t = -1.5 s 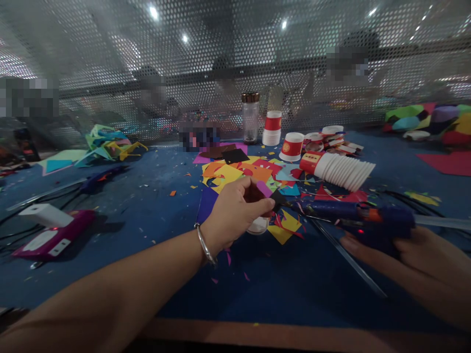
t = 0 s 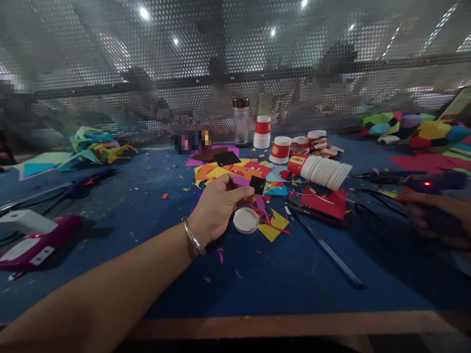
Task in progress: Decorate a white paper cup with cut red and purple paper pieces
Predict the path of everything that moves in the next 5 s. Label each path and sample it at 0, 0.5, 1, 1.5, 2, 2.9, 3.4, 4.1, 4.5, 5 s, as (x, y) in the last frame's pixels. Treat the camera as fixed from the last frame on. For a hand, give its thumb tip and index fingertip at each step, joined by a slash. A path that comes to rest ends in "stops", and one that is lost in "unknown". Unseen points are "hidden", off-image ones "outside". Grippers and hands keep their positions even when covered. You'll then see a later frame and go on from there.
black paper square with purple strip: (255, 183) (250, 183) (242, 179) (240, 177) (241, 178) (243, 179) (250, 184) stops
small purple paper strip: (261, 204) (261, 204) (261, 204) (261, 204) (261, 205) (259, 186) (260, 188) (261, 189) (262, 189) (267, 188)
left hand: (253, 190)/(246, 185) (250, 187)/(242, 182) (242, 183)/(236, 178) (242, 182)/(236, 177) (243, 182)/(237, 177) (246, 184)/(245, 180) (256, 192)/(251, 183) (260, 192)/(251, 184) (262, 191)/(253, 186) (261, 188)/(253, 182)

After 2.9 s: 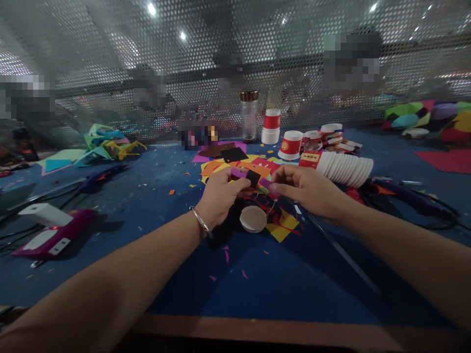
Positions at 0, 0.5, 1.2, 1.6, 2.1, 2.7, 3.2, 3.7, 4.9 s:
black paper square with purple strip: (250, 176) (257, 182) (259, 182) (259, 182) (261, 182) (267, 184) (262, 185) (262, 188) (265, 180)
small purple paper strip: (267, 184) (268, 187) (269, 187) (270, 188) (276, 187) (285, 185) (279, 187) (281, 191) (281, 183)
left hand: (254, 182)/(252, 178) (264, 190)/(259, 181) (268, 191)/(259, 182) (270, 190)/(260, 184) (269, 186)/(261, 180) (267, 198)/(263, 173) (275, 190)/(261, 179) (277, 192)/(260, 185) (254, 197)/(244, 174)
right hand: (266, 187)/(272, 190) (267, 191)/(273, 192) (263, 191)/(272, 191) (265, 188)/(274, 193) (268, 189)/(273, 189) (273, 188)/(277, 178) (267, 197)/(271, 188) (267, 196)/(272, 194) (276, 184)/(282, 187)

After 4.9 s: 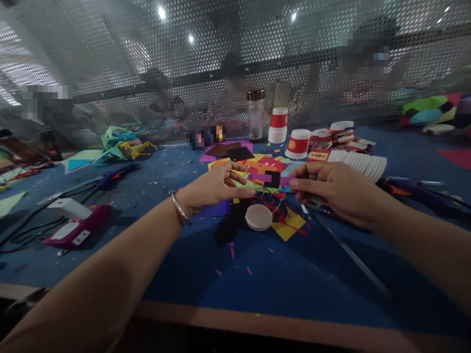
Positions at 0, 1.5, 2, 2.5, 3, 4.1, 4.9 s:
black paper square with purple strip: (271, 178) hidden hidden hidden hidden (262, 193) (264, 193)
small purple paper strip: (286, 181) hidden (279, 198) (278, 198) (281, 196) (275, 192) (277, 193)
white paper cup bottom: (258, 218) (264, 199) (261, 203) (262, 204) (266, 198) (267, 194) (268, 194)
left hand: (259, 196)/(250, 172) (267, 197)/(271, 209) (267, 187)/(261, 211) (267, 187)/(260, 213) (270, 199)/(269, 198) (271, 207)/(273, 190) (270, 208)/(273, 187)
right hand: (281, 183)/(288, 186) (282, 202)/(276, 204) (275, 205)/(280, 206) (273, 210)/(279, 208) (276, 198)/(281, 201) (277, 200)/(282, 189) (281, 201)/(281, 190)

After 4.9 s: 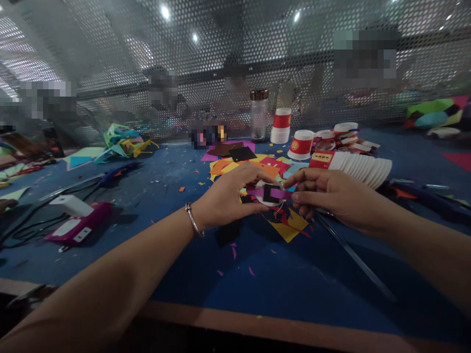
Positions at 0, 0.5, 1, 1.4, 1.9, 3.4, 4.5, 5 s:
black paper square with purple strip: (266, 193) (266, 194) (265, 195) (266, 200) (266, 214) stops
small purple paper strip: (280, 194) (280, 195) (279, 195) (280, 200) (281, 215) stops
white paper cup bottom: (271, 194) (270, 195) (270, 196) (270, 203) (269, 214) stops
yellow paper with round cutout: hidden hidden hidden hidden (247, 172) (258, 171) (221, 150) (221, 157)
orange paper with cutout: (267, 171) (267, 171) (267, 171) (267, 171) (267, 171) (264, 172) (218, 156) (218, 160)
left hand: (273, 209)/(277, 188) (273, 209)/(278, 189) (274, 209)/(278, 191) (274, 213)/(273, 202) (255, 195)/(253, 190) (258, 185)/(262, 176) (220, 161)/(216, 157) (221, 159)/(217, 156)
right hand: (285, 202)/(285, 190) (284, 203)/(282, 191) (282, 203)/(284, 192) (285, 188)/(293, 187) (295, 181)/(302, 183) (304, 177)/(307, 183) (303, 178)/(305, 184) (298, 180)/(303, 186)

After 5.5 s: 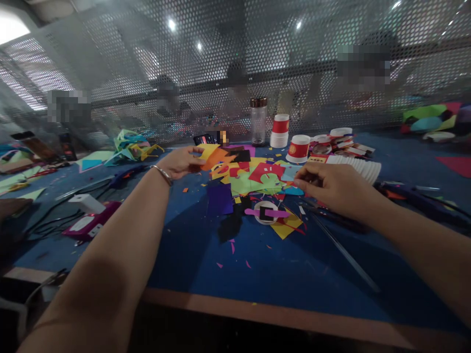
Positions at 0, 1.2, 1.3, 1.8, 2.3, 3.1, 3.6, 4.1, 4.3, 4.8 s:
yellow paper scrap with cutouts: hidden (216, 168) (216, 169) (213, 168) (195, 154) hidden hidden hidden hidden hidden
red paper square: (240, 168) (240, 168) (240, 168) (240, 168) (240, 168) (240, 168) (235, 161) (236, 148) (236, 141) (243, 156)
right hand: (294, 182)/(298, 187) (292, 186)/(296, 190) (293, 185)/(296, 190) (293, 183)/(297, 188) (294, 184)/(297, 189) (293, 185)/(296, 189) (294, 184)/(298, 189) (294, 184)/(297, 189) (286, 193)/(288, 195) (265, 224)/(265, 204)

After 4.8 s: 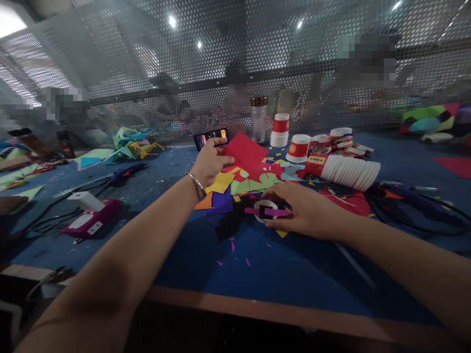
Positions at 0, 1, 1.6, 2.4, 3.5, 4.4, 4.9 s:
small purple paper strip: (277, 212) hidden hidden (297, 168) hidden hidden hidden
white paper cup bottom: (266, 211) (289, 178) (284, 174) (278, 169) (276, 217) stops
red paper square: (244, 154) (284, 167) (291, 172) (265, 161) (265, 230) (265, 234) (265, 235)
left hand: (232, 161)/(226, 143) (257, 179)/(272, 170) (264, 184)/(286, 176) (275, 176)/(270, 170) (276, 223)/(277, 212) (255, 224)/(251, 214) (254, 215)/(253, 211)
right hand: (264, 222)/(264, 203) (277, 188)/(293, 161) (282, 191)/(293, 156) (279, 184)/(288, 170) (288, 187)/(297, 196) (287, 213)/(289, 214) (287, 212)/(287, 211)

